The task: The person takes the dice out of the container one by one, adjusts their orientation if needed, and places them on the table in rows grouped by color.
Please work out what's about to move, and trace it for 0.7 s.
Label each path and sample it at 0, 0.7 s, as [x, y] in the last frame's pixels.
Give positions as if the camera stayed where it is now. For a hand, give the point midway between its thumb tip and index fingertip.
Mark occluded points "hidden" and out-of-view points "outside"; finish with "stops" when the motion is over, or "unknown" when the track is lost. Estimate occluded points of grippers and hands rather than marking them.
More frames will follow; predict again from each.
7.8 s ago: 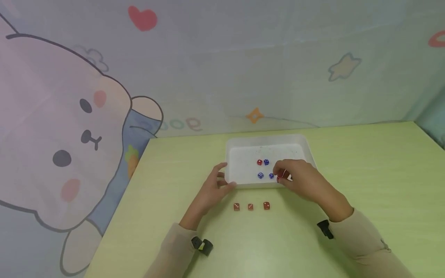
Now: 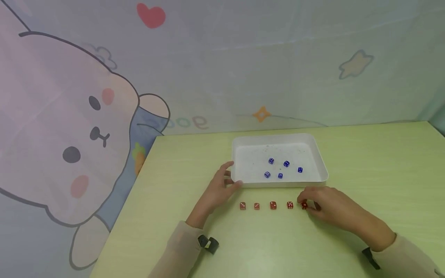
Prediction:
right hand: [296, 204] [287, 187]

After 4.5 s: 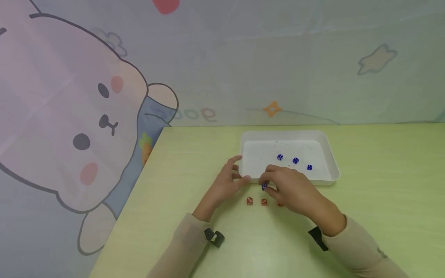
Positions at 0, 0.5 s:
blue die with white pips: [264, 187] [254, 197]
right hand: [259, 187] [250, 197]

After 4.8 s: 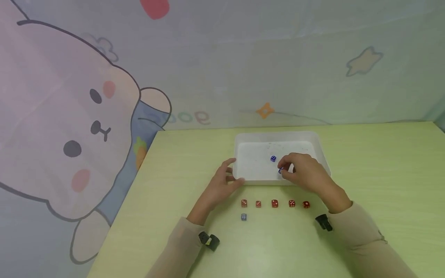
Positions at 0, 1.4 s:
blue die with white pips: [281, 171] [257, 215]
right hand: [275, 170] [253, 213]

